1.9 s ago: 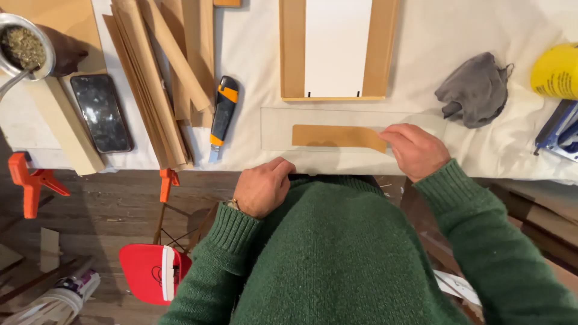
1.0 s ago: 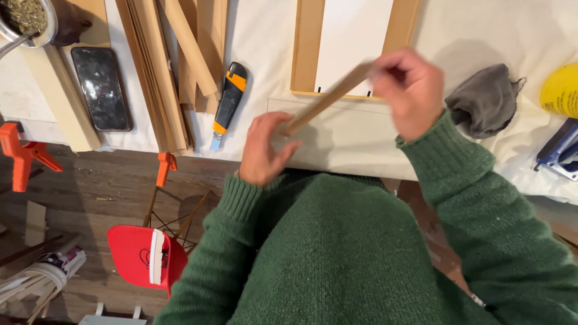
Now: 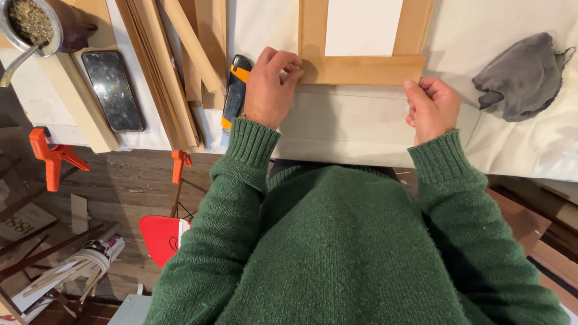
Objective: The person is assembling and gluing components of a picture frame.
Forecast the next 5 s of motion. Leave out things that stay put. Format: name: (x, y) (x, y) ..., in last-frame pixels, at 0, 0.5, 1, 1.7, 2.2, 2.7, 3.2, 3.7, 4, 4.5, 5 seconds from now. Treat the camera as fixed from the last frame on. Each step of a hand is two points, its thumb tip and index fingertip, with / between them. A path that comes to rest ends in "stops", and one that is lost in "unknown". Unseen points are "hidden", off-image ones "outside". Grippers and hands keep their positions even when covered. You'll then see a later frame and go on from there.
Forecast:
short brown paper tape strip: (360, 70) (357, 70) (358, 70) (358, 69) (358, 69) (357, 68) (360, 67) (371, 42) stops
grey cloth rag: (521, 78) (521, 78) (521, 78) (521, 78) (521, 78) (521, 78) (521, 78) (521, 78) (562, 54) (414, 81) (400, 69)
left hand: (299, 72)/(297, 64) (295, 77)/(295, 61) (298, 80)/(298, 63) (301, 79)/(300, 61) (300, 78)/(300, 60) (301, 79)/(299, 59) (297, 80)/(291, 57) (287, 73)/(276, 66) (282, 60)/(268, 77) outside/(291, 18) outside/(301, 9)
right hand: (407, 83)/(412, 90) (406, 82)/(408, 90) (406, 82)/(409, 89) (403, 81)/(409, 89) (402, 80)/(410, 88) (408, 81)/(424, 85) (304, 128)/(320, 76) (487, 114)/(560, 77) (548, 62)/outside (406, 93)/(411, 67) (376, 75)/(389, 59)

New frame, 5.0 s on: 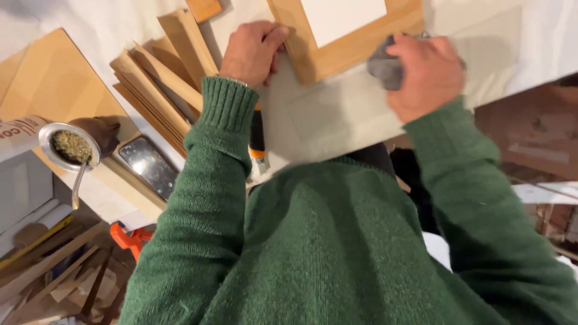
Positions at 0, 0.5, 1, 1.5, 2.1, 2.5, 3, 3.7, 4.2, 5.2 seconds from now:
grey cloth rag: (397, 61) (367, 108) (341, 90) (434, 33) (413, 12) (364, 45) (298, 63) (329, 101) (404, 69) outside
left hand: (283, 32)/(281, 52) (277, 32)/(272, 50) (327, 92)/(315, 61) (293, 52)/(291, 55) (272, 27)/(275, 43) (276, 23)/(281, 39) (273, 25)/(275, 42) (279, 35)/(280, 49) (311, 76)/(297, 67) (374, 83)/(368, 75)
right hand: (376, 75)/(382, 57) (388, 89)/(369, 81) (402, 83)/(347, 75) (418, 41)/(442, 14) (385, 29)/(398, 17) (360, 57)/(367, 39) (296, 74)/(300, 52) (336, 119)/(325, 88) (406, 81)/(399, 44) (427, 30)/(447, 14)

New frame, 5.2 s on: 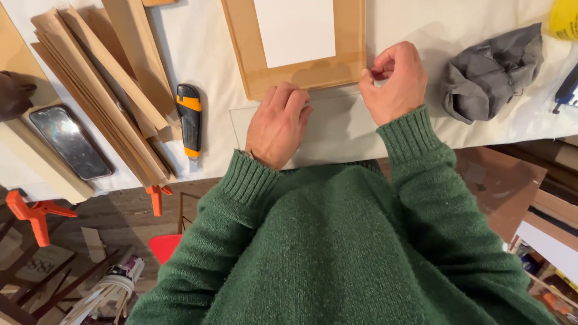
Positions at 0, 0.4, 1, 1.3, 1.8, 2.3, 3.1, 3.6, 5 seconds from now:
short brown paper tape strip: (306, 75) (306, 75) (306, 75) (306, 75) (306, 75) (306, 75) (306, 75) (306, 75) (317, 115)
left hand: (308, 110)/(303, 101) (307, 111)/(303, 100) (281, 110)/(275, 102) (247, 99)/(239, 100) (255, 87)/(246, 92) (255, 85)/(246, 91) (232, 122)/(225, 137) (226, 141)/(219, 156) (182, 60)/(200, 29)
right hand: (366, 71)/(383, 63) (369, 72)/(385, 65) (373, 57)/(390, 47) (374, 58)/(391, 47) (375, 77)/(392, 68) (376, 78)/(393, 68) (366, 93)/(367, 80) (303, 103)/(302, 91) (378, 13)/outside

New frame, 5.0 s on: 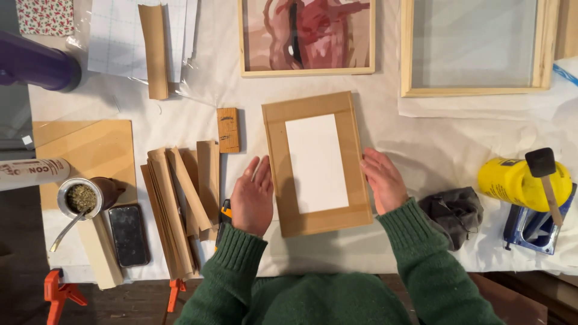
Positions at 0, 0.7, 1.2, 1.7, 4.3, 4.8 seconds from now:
short brown paper tape strip: (326, 220) (395, 16) outside outside hidden hidden
wooden picture frame with brown-taped back: (317, 163) outside outside outside stops
left hand: (246, 173)/(257, 157) (309, 46)/(314, 41) outside outside outside outside
right hand: (367, 164)/(364, 151) outside unknown

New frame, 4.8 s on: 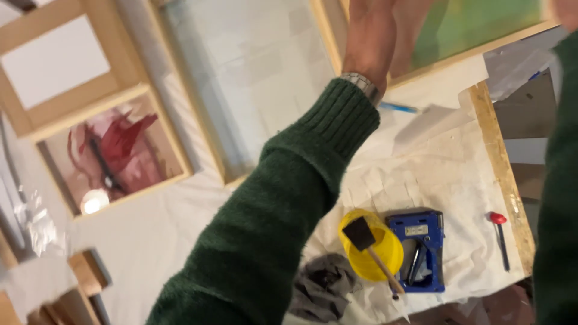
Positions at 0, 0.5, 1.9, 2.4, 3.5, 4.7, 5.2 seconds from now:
wooden picture frame with green painting and white back: (443, 20) (241, 173) (196, 252) (199, 246) stops
long brown paper tape strip: hidden hidden hidden hidden outside outside (241, 317)
left hand: outside (197, 229)/(205, 212) (162, 314)/(141, 297) outside outside outside outside

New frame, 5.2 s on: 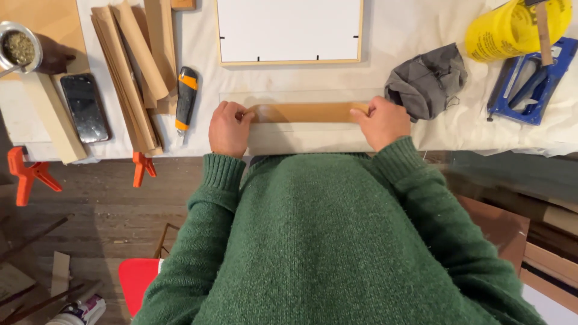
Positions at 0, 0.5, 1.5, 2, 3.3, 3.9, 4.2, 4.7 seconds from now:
long brown paper tape strip: (307, 113) (313, 99) stops
black foam brush with wooden handle: (542, 22) (520, 19) (479, 51) (510, 75) (356, 114) (399, 125) (255, 118) (330, 102)
left hand: (251, 114)/(244, 116) (254, 105)/(242, 105) (303, 93)/(296, 94) (274, 107)/(279, 102) (260, 126)/(265, 118) (222, 140)/(212, 142) (209, 175)/(202, 172) (202, 173)/(195, 171)
right hand: (352, 113)/(371, 117) (547, 30)/(570, 20) (513, 14)/(529, 3) (535, 97)/(524, 99) (369, 100)/(374, 96) (390, 112)/(393, 111) (239, 118)/(240, 110) (301, 98)/(301, 95)

